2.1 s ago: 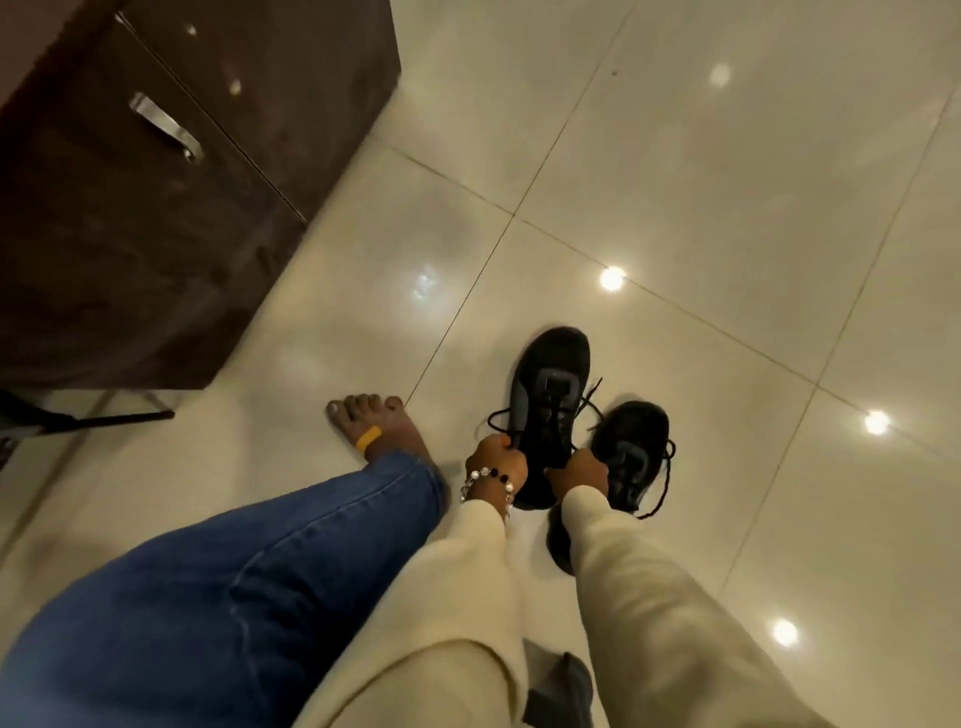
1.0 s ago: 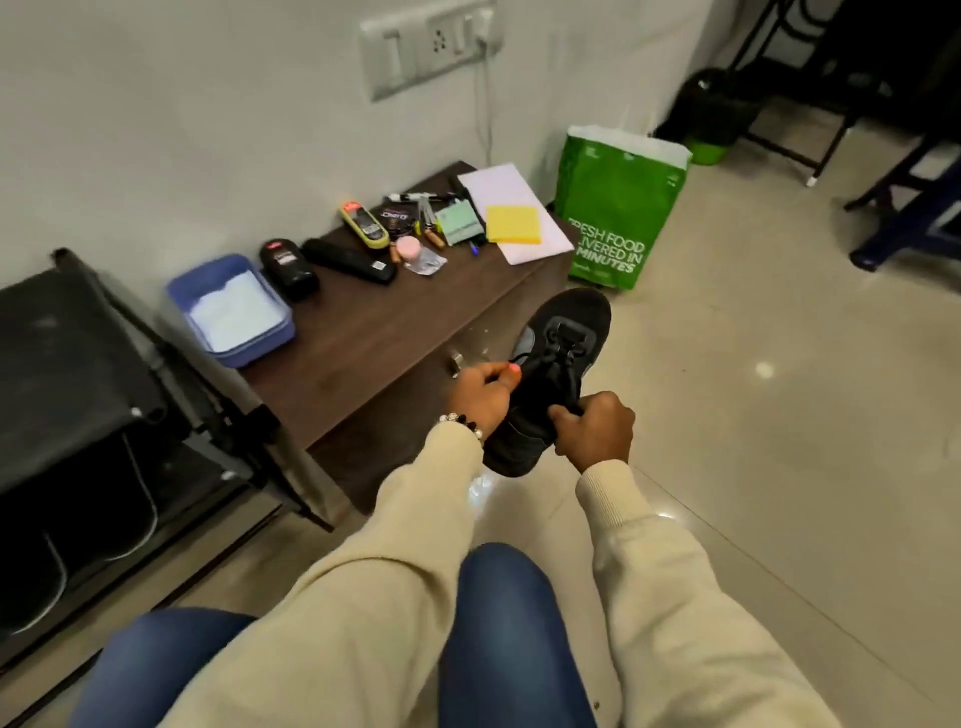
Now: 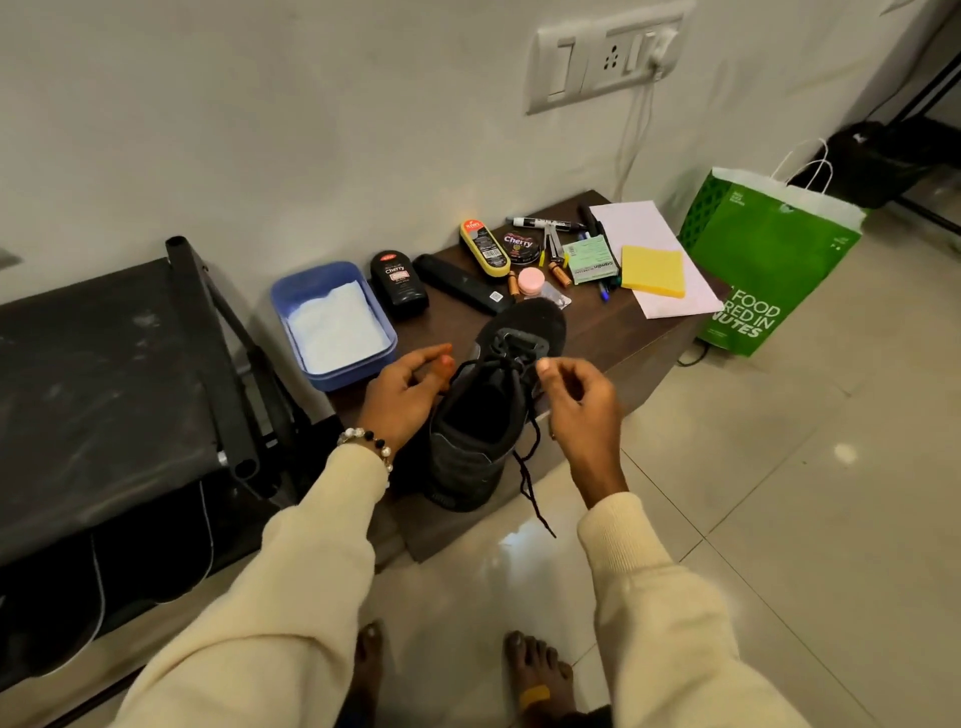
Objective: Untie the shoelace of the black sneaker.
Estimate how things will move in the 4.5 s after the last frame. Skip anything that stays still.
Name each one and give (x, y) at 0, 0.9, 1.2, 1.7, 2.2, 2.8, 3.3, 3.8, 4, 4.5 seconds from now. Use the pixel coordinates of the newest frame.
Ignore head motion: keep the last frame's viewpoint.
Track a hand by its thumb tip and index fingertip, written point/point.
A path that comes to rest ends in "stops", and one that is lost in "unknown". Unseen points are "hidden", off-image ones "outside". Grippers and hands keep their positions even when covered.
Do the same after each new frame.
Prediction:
left hand: (449, 354)/(450, 346) (468, 349)/(472, 343) (466, 345)/(465, 342) (474, 366)/(486, 358) (461, 362)/(472, 354) (466, 347)/(462, 356) (458, 353)/(461, 348) (477, 365)/(473, 366) (476, 374)/(481, 361) (469, 365)/(486, 362)
right hand: (543, 358)/(537, 372) (527, 355)/(519, 352) (529, 354)/(526, 347) (517, 367)/(507, 356) (525, 365)/(514, 358) (529, 361)/(519, 357) (532, 358)/(523, 355) (533, 378)/(524, 372) (527, 378)/(513, 362) (528, 361)/(516, 365)

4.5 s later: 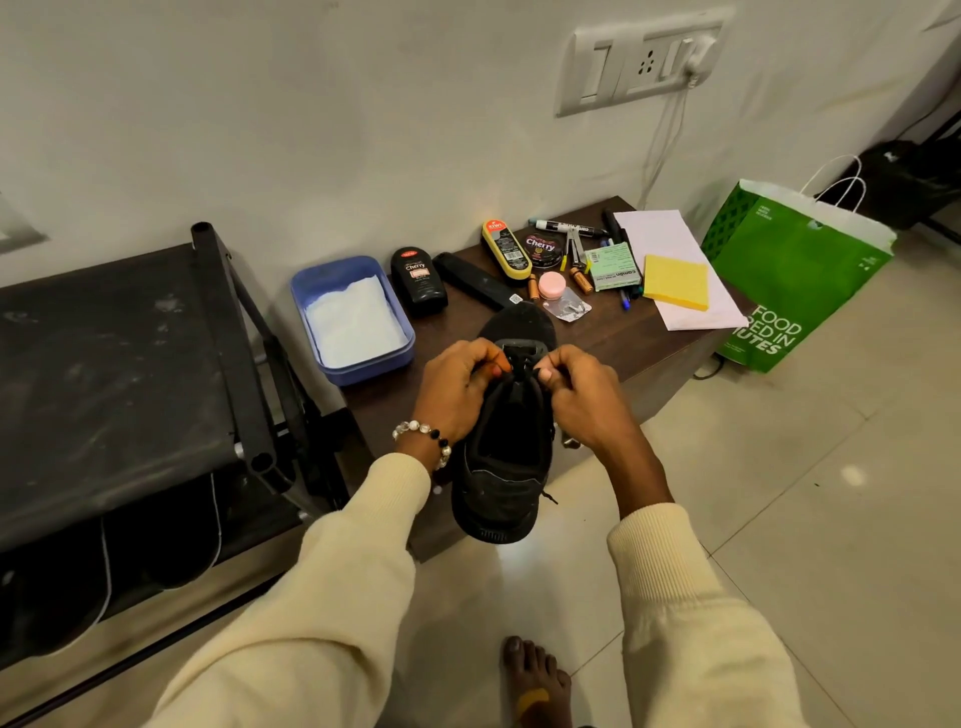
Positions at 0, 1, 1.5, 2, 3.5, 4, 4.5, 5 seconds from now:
black and grey lace-up sneaker: (505, 419) (506, 414) (504, 414) (506, 415) (513, 398) (506, 402) stops
left hand: (487, 369)/(505, 367) (486, 363)/(499, 354) (478, 352)/(486, 352) (484, 370)/(492, 368) (506, 368)/(500, 362) (474, 353)/(477, 371) (493, 365)/(495, 364) (474, 354)/(481, 375)
right hand: (547, 368)/(536, 372) (541, 371)/(537, 359) (556, 368)/(548, 360) (545, 380)/(544, 395) (532, 380)/(532, 362) (556, 372)/(554, 384) (545, 375)/(541, 380) (559, 366)/(548, 385)

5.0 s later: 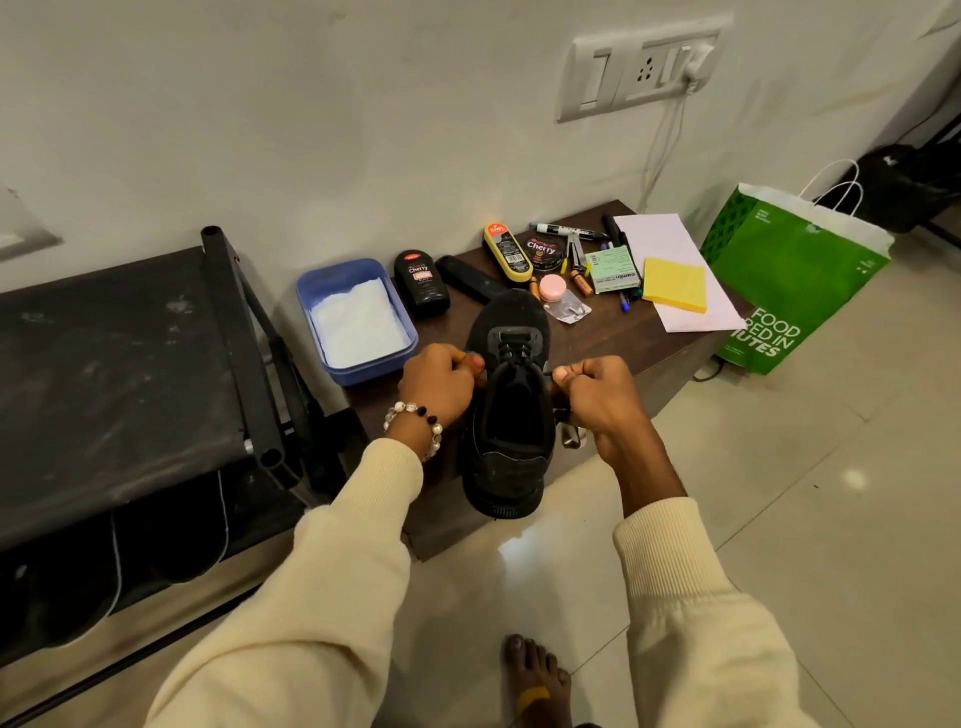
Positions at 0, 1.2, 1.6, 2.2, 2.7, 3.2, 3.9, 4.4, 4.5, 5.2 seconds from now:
black and grey lace-up sneaker: (508, 402) (522, 445) (527, 454) (526, 443) (518, 419) (512, 419) (515, 410) (512, 410) (515, 406) (513, 400)
left hand: (475, 354)/(482, 375) outside outside outside (597, 42)/(610, 19) (578, 51)/(601, 34) (502, 302)/(524, 323) (508, 311)/(522, 320) (510, 323)/(512, 324) (506, 394)/(507, 394)
right hand: (558, 366)/(548, 385) outside outside outside (744, 130)/(738, 135) (532, 242)/(500, 241) (548, 238)/(549, 244) (572, 261)/(556, 265) (571, 315)/(555, 315) (532, 408)/(536, 403)

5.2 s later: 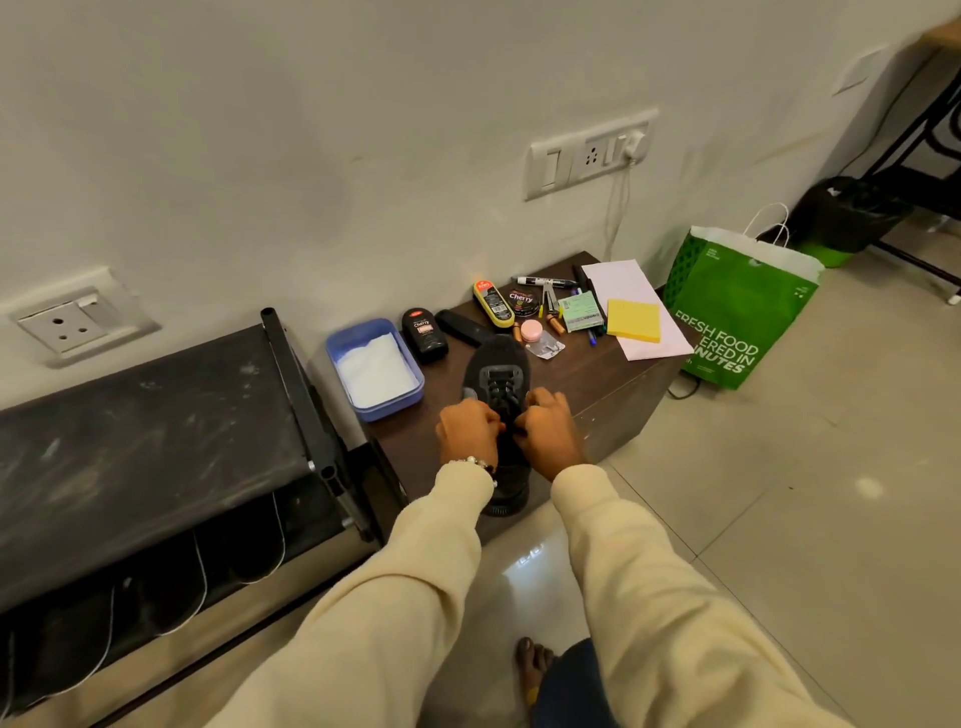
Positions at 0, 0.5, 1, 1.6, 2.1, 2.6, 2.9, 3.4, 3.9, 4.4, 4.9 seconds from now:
black and grey lace-up sneaker: (502, 423) (502, 418) (498, 416) (558, 449) (832, 678) outside outside outside outside outside hidden
black and grey lace-up sneaker: hidden hidden hidden hidden outside outside outside outside outside outside (648, 478)
left hand: (494, 418)/(495, 418) (490, 421)/(481, 409) (490, 422)/(466, 427) (547, 476)/(513, 444) (799, 695)/(751, 645) outside outside outside outside outside (656, 537)/(642, 493)
right hand: (515, 428)/(519, 424) (509, 428)/(537, 411) (514, 426)/(531, 430) (559, 479)/(579, 481) (800, 703)/(825, 724) outside outside outside outside outside (703, 560)/(701, 553)

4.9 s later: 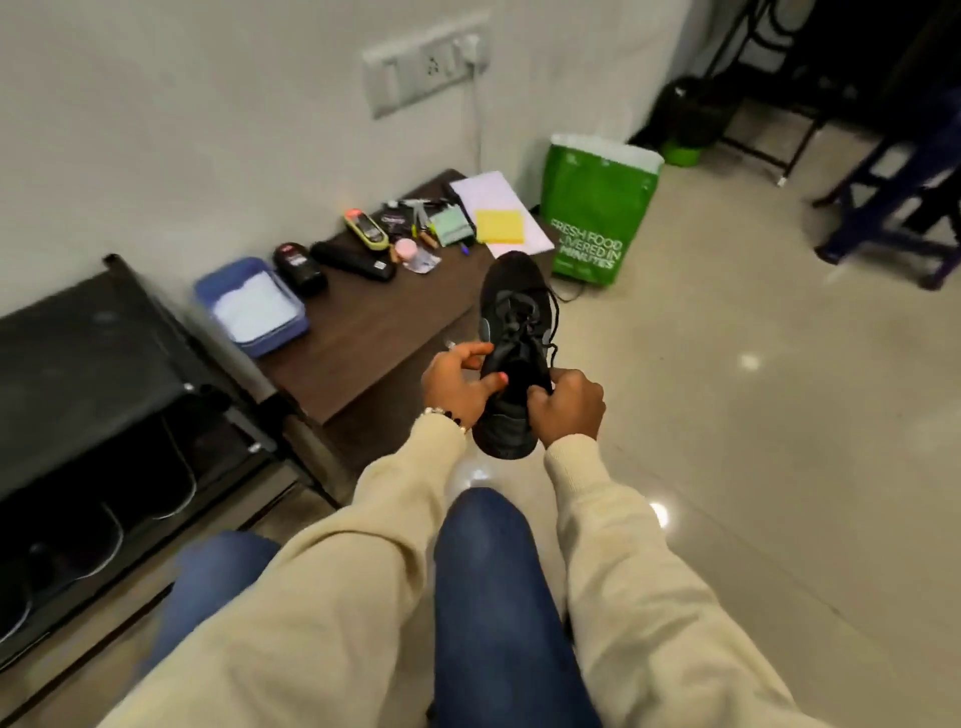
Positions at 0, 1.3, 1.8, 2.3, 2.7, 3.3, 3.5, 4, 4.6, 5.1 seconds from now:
black and grey lace-up sneaker: (515, 353) (364, 361) (369, 359) stops
left hand: (502, 381)/(490, 352) (321, 313)/(320, 310) (318, 316)/(313, 313) (311, 321)/(321, 316) (311, 329)/(320, 318) (309, 326)/(315, 318) (313, 322)/(317, 315) (314, 318)/(311, 318) (310, 312)/(313, 310) (309, 312)/(309, 312)
right hand: (537, 388)/(540, 387) (350, 309)/(345, 303) (357, 313)/(349, 307) (360, 312)/(348, 314) (355, 317)/(346, 314) (360, 313)/(351, 313) (355, 314)/(346, 313) (363, 307)/(360, 319) (361, 301)/(358, 311) (360, 306)/(358, 303)

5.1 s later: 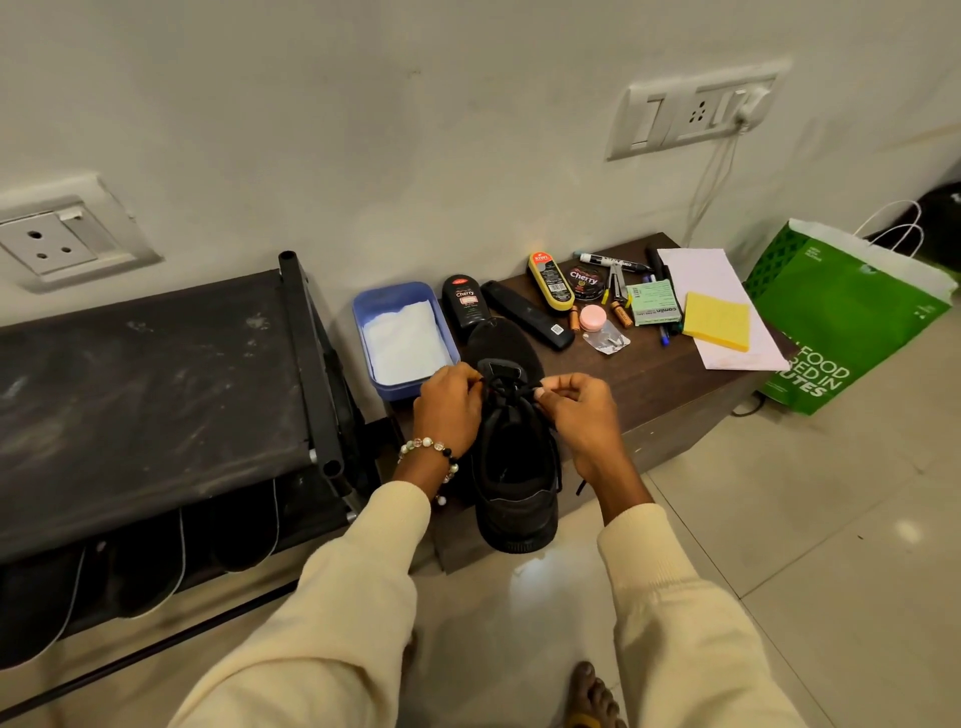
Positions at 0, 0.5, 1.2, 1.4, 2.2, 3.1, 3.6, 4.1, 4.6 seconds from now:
left hand: (477, 378)/(475, 376) (489, 403)/(500, 385) (483, 399)/(492, 389) (482, 388)/(489, 386) (479, 384)/(476, 389) (507, 403)/(500, 395) (456, 369)/(464, 381) (463, 380)/(475, 390) (475, 377)/(481, 390)
right hand: (539, 391)/(539, 385) (534, 399)/(524, 392) (538, 401)/(529, 399) (538, 391)/(529, 399) (550, 394)/(538, 404) (540, 408)/(538, 417) (568, 401)/(554, 409) (572, 404)/(561, 406) (547, 396)/(545, 414)

